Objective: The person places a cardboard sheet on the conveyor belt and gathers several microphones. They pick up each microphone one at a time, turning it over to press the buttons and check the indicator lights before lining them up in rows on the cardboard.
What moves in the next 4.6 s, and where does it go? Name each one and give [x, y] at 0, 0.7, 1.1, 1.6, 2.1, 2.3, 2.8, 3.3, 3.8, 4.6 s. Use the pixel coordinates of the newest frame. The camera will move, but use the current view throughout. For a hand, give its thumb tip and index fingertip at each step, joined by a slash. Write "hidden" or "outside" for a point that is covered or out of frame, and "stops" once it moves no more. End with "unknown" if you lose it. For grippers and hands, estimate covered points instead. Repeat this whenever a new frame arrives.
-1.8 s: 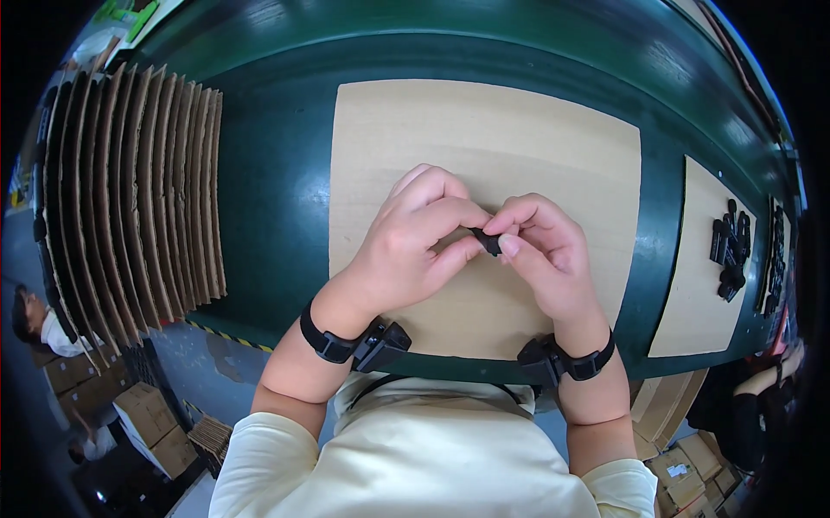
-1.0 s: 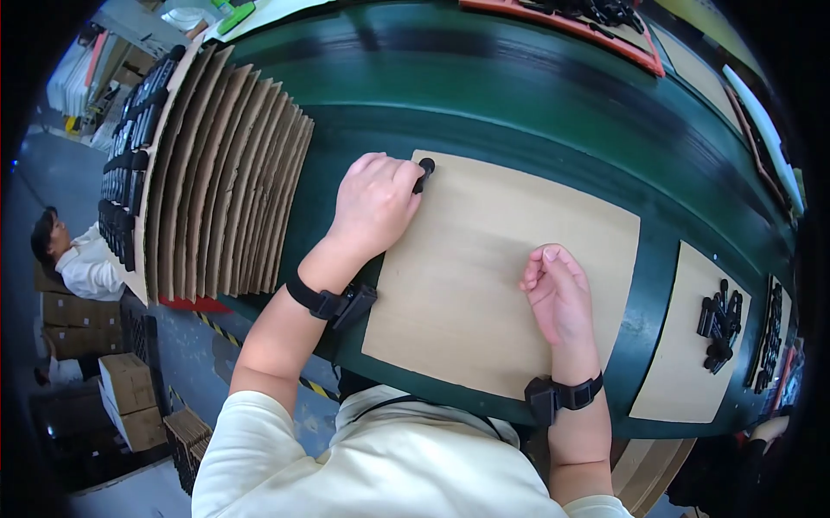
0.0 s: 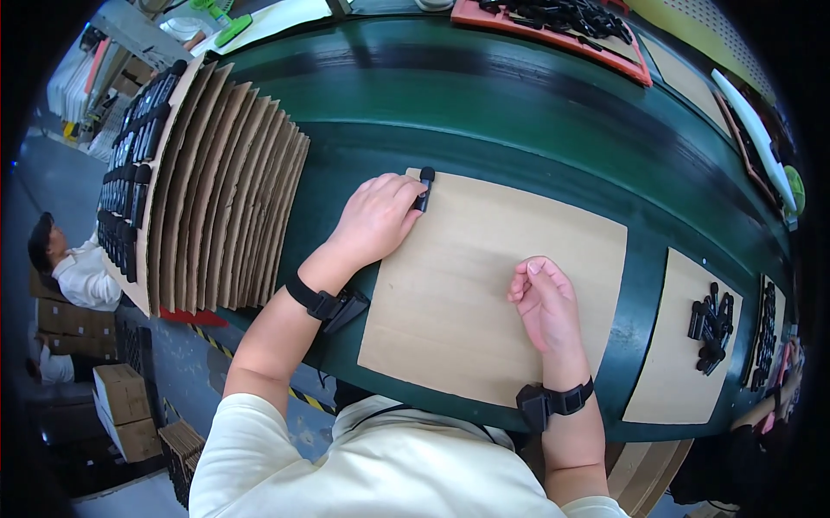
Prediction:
black clip-on microphone: hidden hidden hidden hidden [685, 312] [689, 312] [682, 311] [682, 314] [572, 297] [495, 285]
left hand: [414, 212]/[421, 190] [478, 285]/[484, 273] [474, 280]/[480, 271] [474, 283]/[480, 273] [473, 283]/[479, 274] [474, 285]/[480, 274] [476, 287]/[482, 276] [478, 287]/[484, 278] [482, 291]/[488, 276] [480, 292]/[486, 269]
right hand: [532, 265]/[521, 269] [514, 257]/[502, 257] [574, 272]/[573, 266] [689, 314]/[704, 312] [681, 324]/[695, 316] [680, 326]/[695, 316] [678, 324]/[691, 314] [679, 323]/[686, 320] [574, 311]/[580, 294] [514, 299]/[514, 283]

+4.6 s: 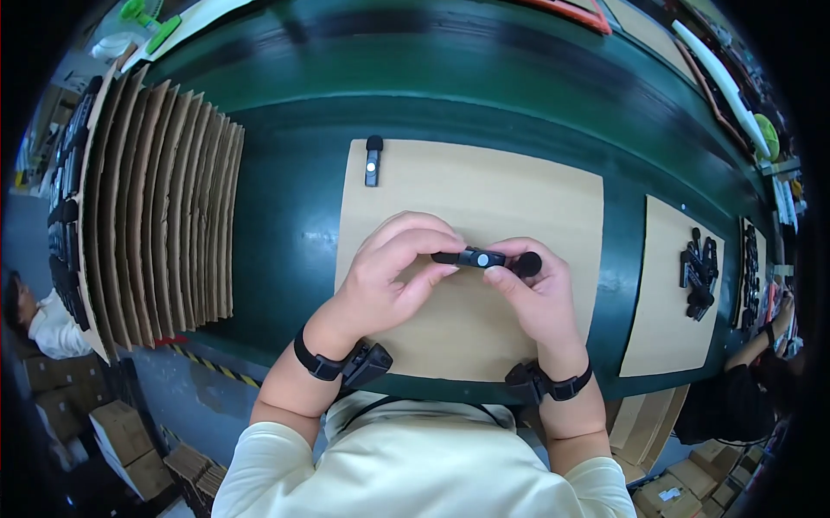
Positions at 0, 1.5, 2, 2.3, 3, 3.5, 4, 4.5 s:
black clip-on microphone: [469, 258] [462, 264] [473, 277] [472, 276] [406, 201] [404, 186] [401, 180] [399, 162]
black clip-on microphone: [524, 265] [533, 285] [525, 290] [522, 289] [529, 245] [525, 246] stops
left hand: [453, 268]/[457, 243] [462, 283]/[465, 253] [462, 287]/[473, 266] [458, 290]/[470, 267] [398, 215]/[400, 200] [400, 215]/[402, 195] [395, 199]/[407, 164] [392, 184]/[403, 133]
right hand: [492, 270]/[489, 252] [482, 280]/[493, 258] [474, 293]/[487, 272] [472, 294]/[481, 271] [502, 237]/[496, 244] [496, 240]/[492, 246] stops

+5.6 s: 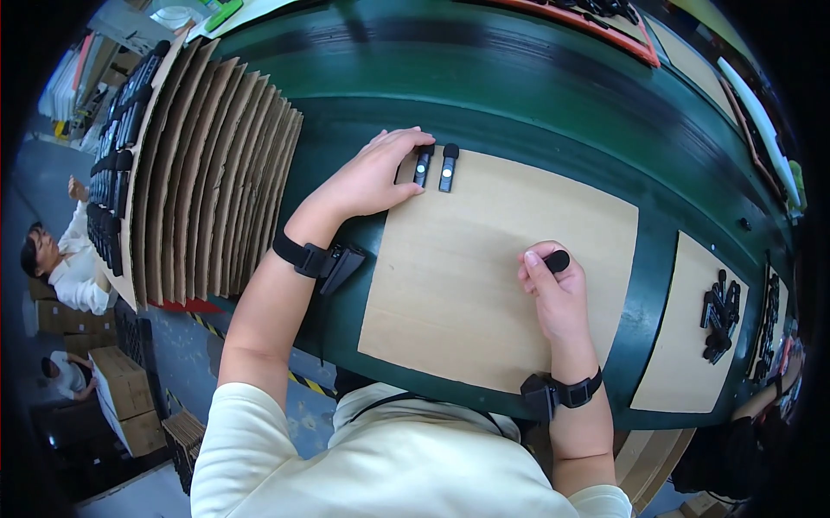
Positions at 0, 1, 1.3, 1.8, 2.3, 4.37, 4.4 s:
black clip-on microphone: [554, 263] [512, 267] [511, 273] [500, 271] [497, 274] [489, 183] [487, 186]
left hand: [416, 185]/[430, 140] [489, 282]/[502, 252] [485, 280]/[492, 256] [489, 287]/[495, 256] [488, 289]/[497, 263] [491, 237]/[468, 255] [492, 237]/[469, 255]
right hand: [527, 255]/[524, 261] [507, 285]/[518, 259] [509, 290]/[518, 266] [511, 294]/[521, 268] [507, 297]/[519, 272] [508, 209]/[506, 186] [507, 210]/[502, 188]

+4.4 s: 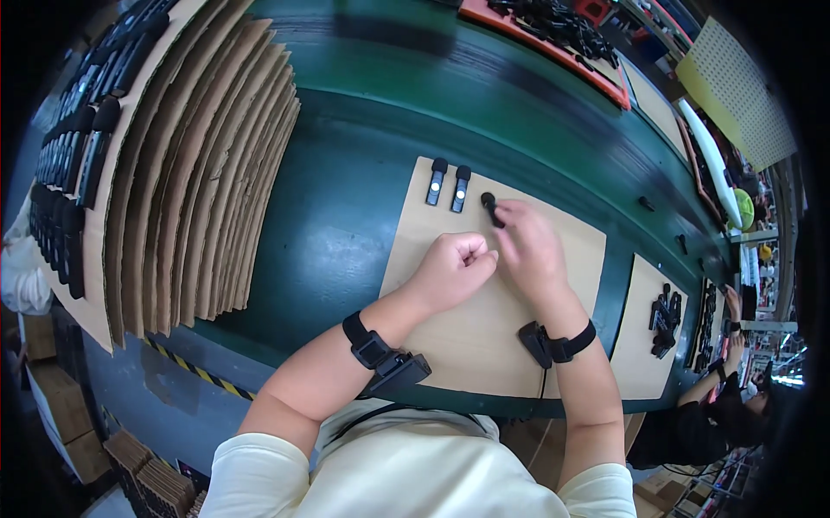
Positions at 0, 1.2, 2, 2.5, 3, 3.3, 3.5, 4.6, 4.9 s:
black clip-on microphone: [646, 203] [646, 203] [604, 179] [522, 315] [523, 335] [523, 327] [529, 317] [532, 284] [531, 291]
left hand: [492, 256]/[470, 272] [490, 257]/[471, 271] [510, 245]/[497, 252] [508, 248]/[493, 254] [520, 269]/[520, 255] [512, 282]/[513, 261] [515, 285]/[519, 267] [498, 300]/[508, 278] [500, 304]/[509, 284]
right hand: [503, 231]/[504, 211] [574, 188]/[581, 172] [607, 169]/[614, 166] [575, 243]/[565, 228] [547, 266]/[539, 257] [538, 277]/[533, 262] [540, 284]/[539, 264] [514, 301]/[523, 282] [508, 306]/[518, 288]

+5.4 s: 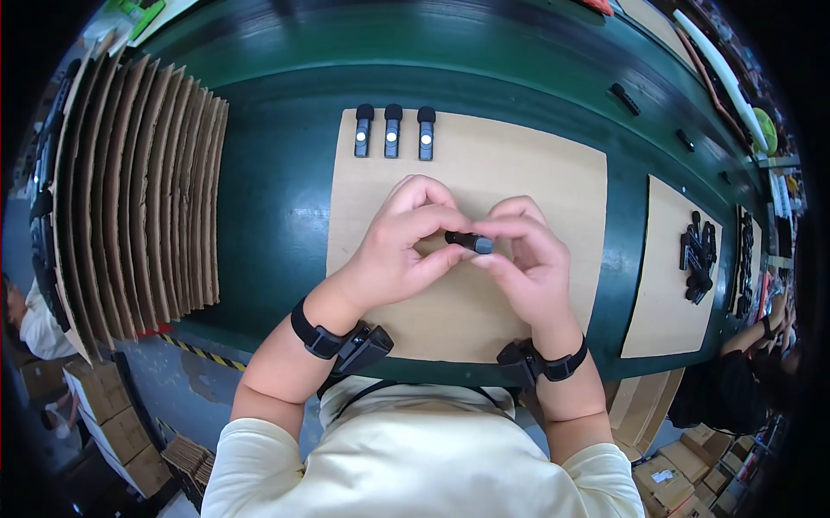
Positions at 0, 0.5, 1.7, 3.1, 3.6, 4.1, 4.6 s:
black clip-on microphone: [468, 241] [476, 231] [459, 136] stops
black clip-on microphone: [625, 98] [625, 98] [625, 98] [529, 209] [480, 237] [482, 240] [477, 244]
left hand: [460, 257]/[468, 232] [451, 233]/[461, 211] [450, 222]/[455, 212] [487, 218]/[485, 196] [465, 250]/[475, 224] [461, 255]/[469, 223] [455, 256]/[466, 228]
right hand: [479, 250]/[480, 216] [488, 210]/[478, 193] [488, 107]/[488, 99] [545, 212]/[543, 194] [495, 245]/[497, 222] [482, 259]/[492, 230] [480, 261]/[488, 232]

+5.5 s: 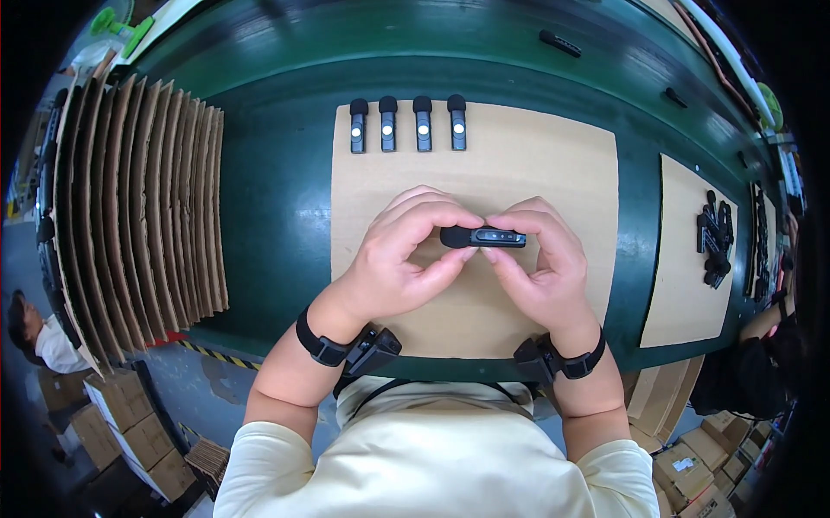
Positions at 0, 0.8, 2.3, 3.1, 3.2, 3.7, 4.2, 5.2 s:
black clip-on microphone: [482, 237] [486, 244] [490, 126] stops
black clip-on microphone: [560, 43] [560, 43] [560, 43] [435, 23] [426, 20] [466, 194] [473, 231] [486, 239]
left hand: [465, 251]/[473, 219] [471, 254]/[477, 229] [483, 237]/[474, 220] [485, 236]/[478, 224] [484, 237]/[478, 223] [468, 220]/[455, 180] [464, 245]/[465, 218] [472, 258]/[476, 228]
right hand: [489, 248]/[494, 223] [493, 255]/[500, 231] [509, 158]/[505, 139] [459, 30]/[462, 19] [455, 32]/[458, 22] [513, 209]/[514, 180] [500, 247]/[505, 219] [485, 255]/[487, 232]

